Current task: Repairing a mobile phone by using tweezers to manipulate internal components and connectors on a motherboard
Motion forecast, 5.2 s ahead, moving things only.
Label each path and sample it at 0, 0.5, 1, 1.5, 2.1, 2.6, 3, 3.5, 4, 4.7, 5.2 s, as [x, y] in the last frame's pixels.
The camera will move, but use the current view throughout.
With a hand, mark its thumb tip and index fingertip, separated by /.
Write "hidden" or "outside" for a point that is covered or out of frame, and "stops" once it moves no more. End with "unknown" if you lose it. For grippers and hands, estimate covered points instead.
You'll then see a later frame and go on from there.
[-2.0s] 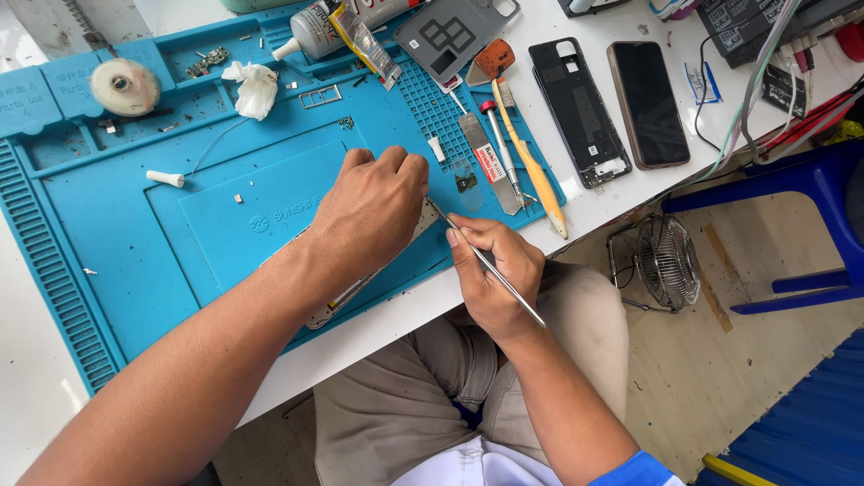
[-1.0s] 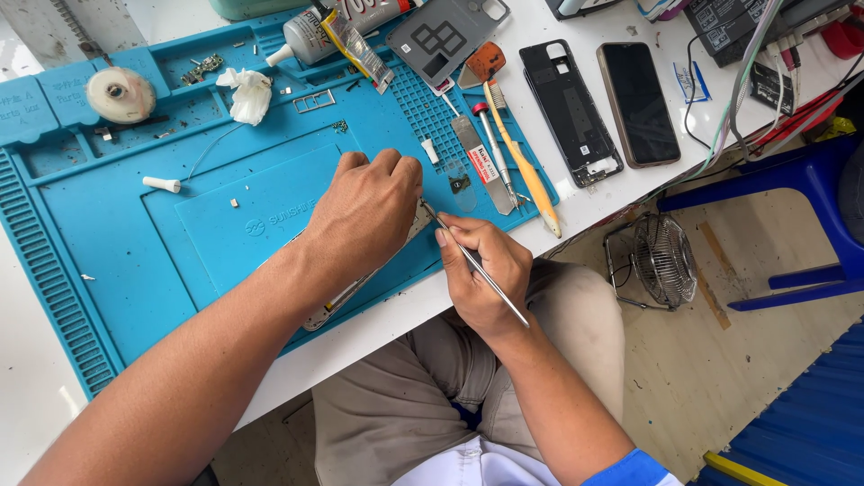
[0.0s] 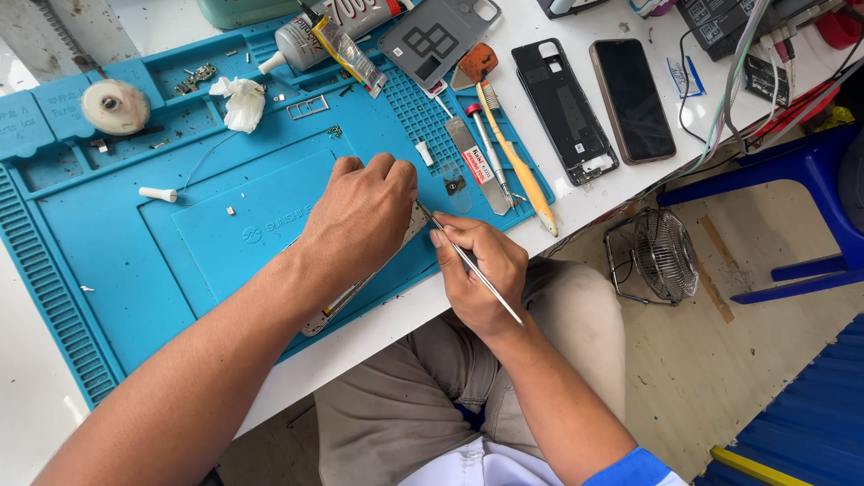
thin metal tweezers: [470, 263] [473, 264] [466, 263] [479, 262] [495, 260] [489, 262] [476, 261] [465, 258] [485, 236] [473, 239] [481, 229]
left hand: [410, 190]/[404, 191] [410, 192]/[403, 194] [410, 189]/[405, 193] [413, 192]/[415, 194] [429, 194]/[418, 198] [417, 176]/[404, 185] [416, 166]/[401, 191] [389, 148]/[385, 168] stops
right hand: [435, 230]/[445, 238] [439, 229]/[447, 240] [430, 229]/[441, 235] [443, 230]/[451, 231] [462, 231]/[470, 232] [456, 233]/[464, 233] [440, 231]/[450, 233] [430, 227]/[441, 234] [435, 209]/[448, 223] [423, 209]/[436, 220] [432, 205]/[442, 216]

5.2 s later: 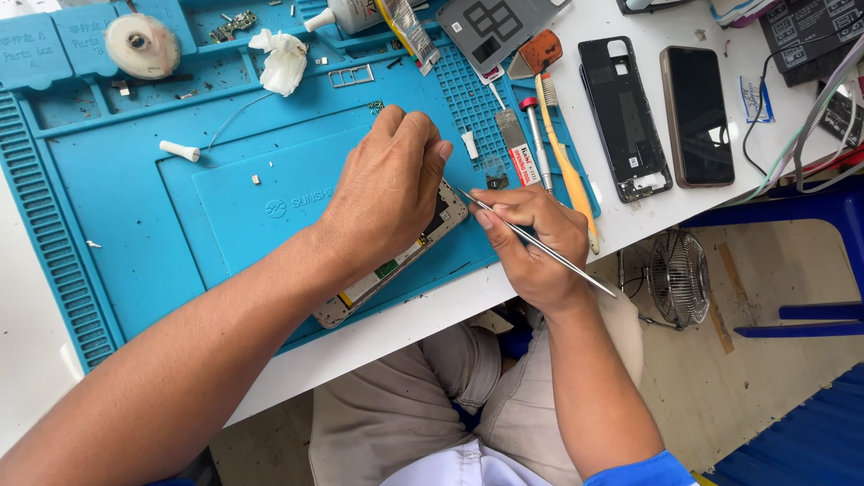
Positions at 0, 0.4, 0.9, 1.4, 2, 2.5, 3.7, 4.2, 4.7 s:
right hand: [484, 207]/[492, 221] [479, 211]/[491, 228] [478, 211]/[489, 223] [468, 215]/[484, 228] [474, 213]/[482, 225] stops

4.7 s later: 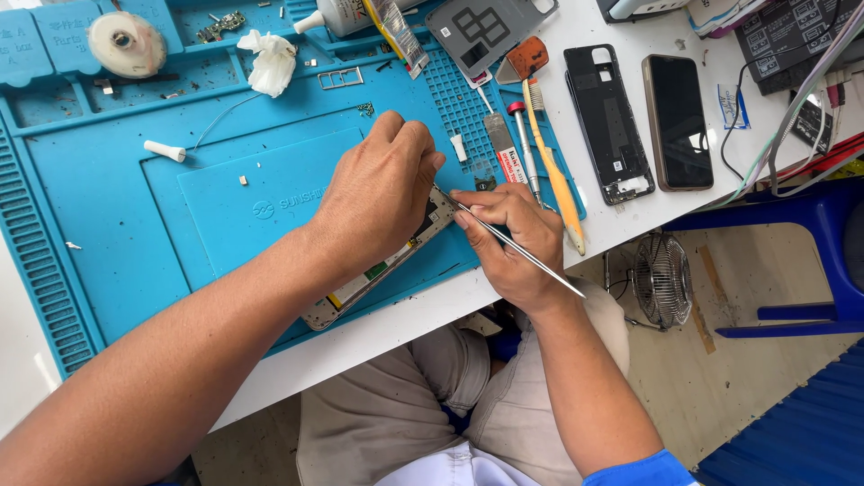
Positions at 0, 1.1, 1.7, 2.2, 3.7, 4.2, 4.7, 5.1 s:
thin metal tweezers: [513, 246] [521, 236] [556, 235] [574, 242] [506, 259] [502, 262] [525, 230] [518, 235]
opened phone with exposed motherboard: [358, 250] [357, 249] [358, 248] [367, 233] [368, 242] stops
left hand: [435, 150]/[423, 163] [443, 177]/[435, 183] [435, 143]/[436, 170] [518, 342]/[497, 286] [434, 227]/[384, 205] stops
right hand: [460, 210]/[471, 221] [469, 204]/[478, 209] [507, 202]/[517, 207] [535, 201]/[543, 210] [464, 221]/[479, 230] [462, 221]/[473, 230] [468, 208]/[487, 211] [466, 210]/[487, 217]

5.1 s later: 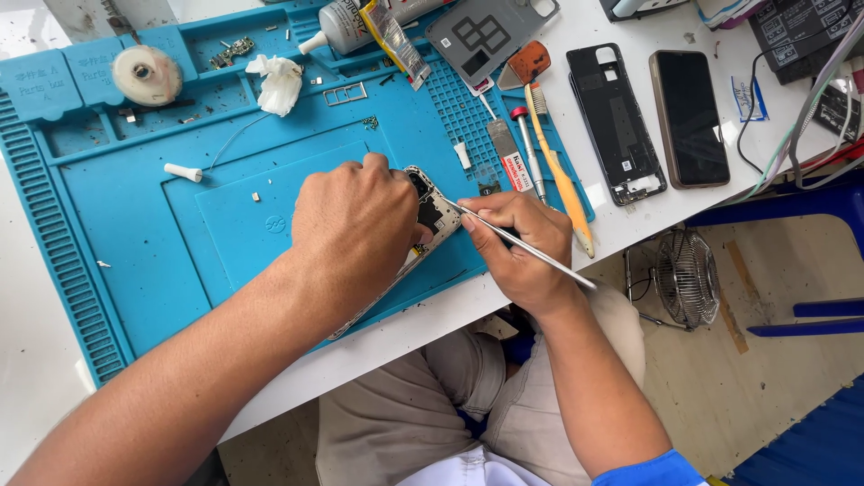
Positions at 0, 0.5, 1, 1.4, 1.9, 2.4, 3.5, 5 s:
thin metal tweezers: [517, 242] [511, 247] [493, 265] [503, 257] [507, 251] [508, 248] [509, 245] [534, 246]
left hand: [437, 237]/[388, 215] [433, 235]/[389, 216] [434, 238]/[391, 216] [435, 237]/[385, 217] [435, 238]/[385, 215] [434, 236]/[387, 214] [422, 203]/[415, 202] [441, 182]/[429, 185]
right hand: [464, 218]/[485, 224] [463, 222]/[481, 225] [451, 223]/[470, 237] [453, 224]/[466, 226] [455, 222]/[473, 228] [460, 223]/[476, 227] [464, 212]/[481, 215] [486, 204]/[498, 210]

